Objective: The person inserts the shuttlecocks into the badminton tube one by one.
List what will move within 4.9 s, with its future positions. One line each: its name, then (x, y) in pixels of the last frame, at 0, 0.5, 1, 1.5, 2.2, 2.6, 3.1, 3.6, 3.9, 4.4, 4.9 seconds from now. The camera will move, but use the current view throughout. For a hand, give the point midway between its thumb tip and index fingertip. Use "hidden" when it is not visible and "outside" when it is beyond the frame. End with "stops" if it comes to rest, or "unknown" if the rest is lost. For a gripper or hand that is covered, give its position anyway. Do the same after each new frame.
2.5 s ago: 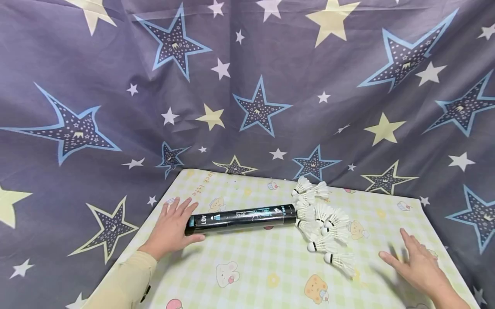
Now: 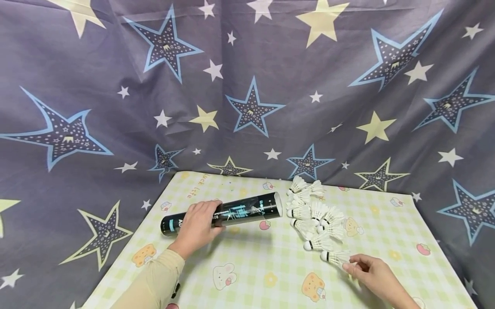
black shuttlecock tube: (222, 215) (221, 217) (223, 219) (228, 221) stops
white feather shuttlecock: (335, 258) (340, 260) (349, 233) (314, 216) (293, 218) hidden hidden hidden hidden hidden hidden
left hand: (217, 213) (217, 215) (218, 218) (224, 220) stops
right hand: (337, 261) (342, 255) (351, 239) (318, 223) (287, 226) (282, 230) (281, 235) (281, 234) (294, 231) (326, 237) (340, 240)

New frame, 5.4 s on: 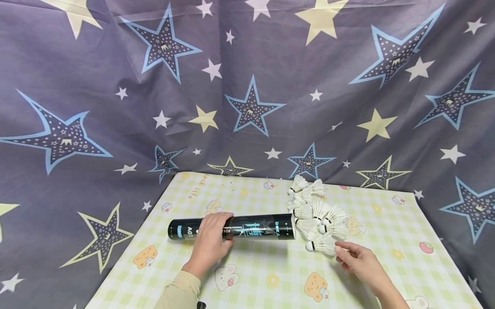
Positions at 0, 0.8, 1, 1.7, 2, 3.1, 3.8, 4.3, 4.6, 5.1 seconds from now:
white feather shuttlecock: (320, 245) (319, 245) (319, 245) (322, 242) (321, 234) (301, 227) (296, 231) hidden hidden hidden
right hand: (328, 243) (322, 244) (321, 245) (324, 241) (324, 233) (300, 231) (288, 238) (285, 239) (283, 240) (283, 246)

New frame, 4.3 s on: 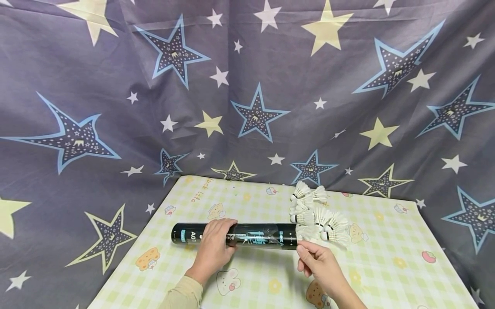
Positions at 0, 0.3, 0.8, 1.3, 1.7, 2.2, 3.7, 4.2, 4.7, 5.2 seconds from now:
right hand: (288, 244) (287, 244) (286, 251) (287, 252) (285, 248) (301, 248) (336, 240) stops

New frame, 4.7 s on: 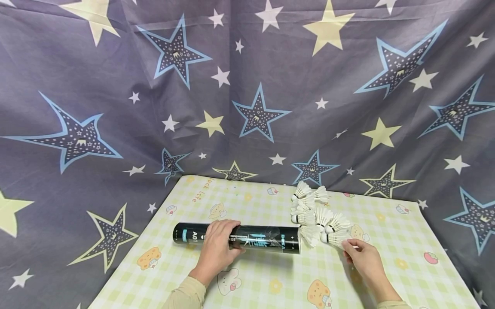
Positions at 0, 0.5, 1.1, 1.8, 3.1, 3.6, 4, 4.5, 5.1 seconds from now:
white feather shuttlecock: (335, 238) (335, 235) (328, 231) (317, 230) (318, 230) (311, 234) (307, 237) (303, 238) (301, 240)
right hand: (337, 241) (336, 239) (329, 233) (319, 233) (320, 233) (315, 237) (308, 240) (301, 244) (295, 247)

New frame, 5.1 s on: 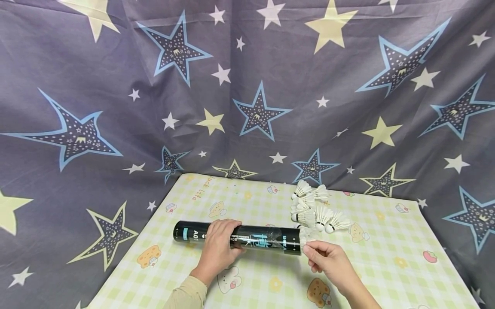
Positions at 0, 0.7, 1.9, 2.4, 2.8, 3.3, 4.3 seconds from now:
right hand: (296, 246) (292, 248) (287, 254) (306, 241) (315, 239) (303, 238) (314, 232)

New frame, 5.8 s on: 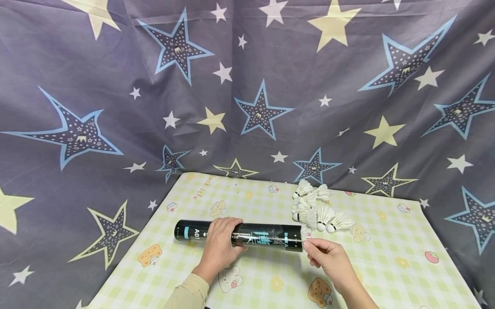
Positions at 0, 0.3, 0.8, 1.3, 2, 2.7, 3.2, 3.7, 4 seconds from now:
right hand: (297, 242) (297, 241) (295, 244) (291, 247) (290, 253) (291, 254) (290, 250) (302, 243) (336, 225)

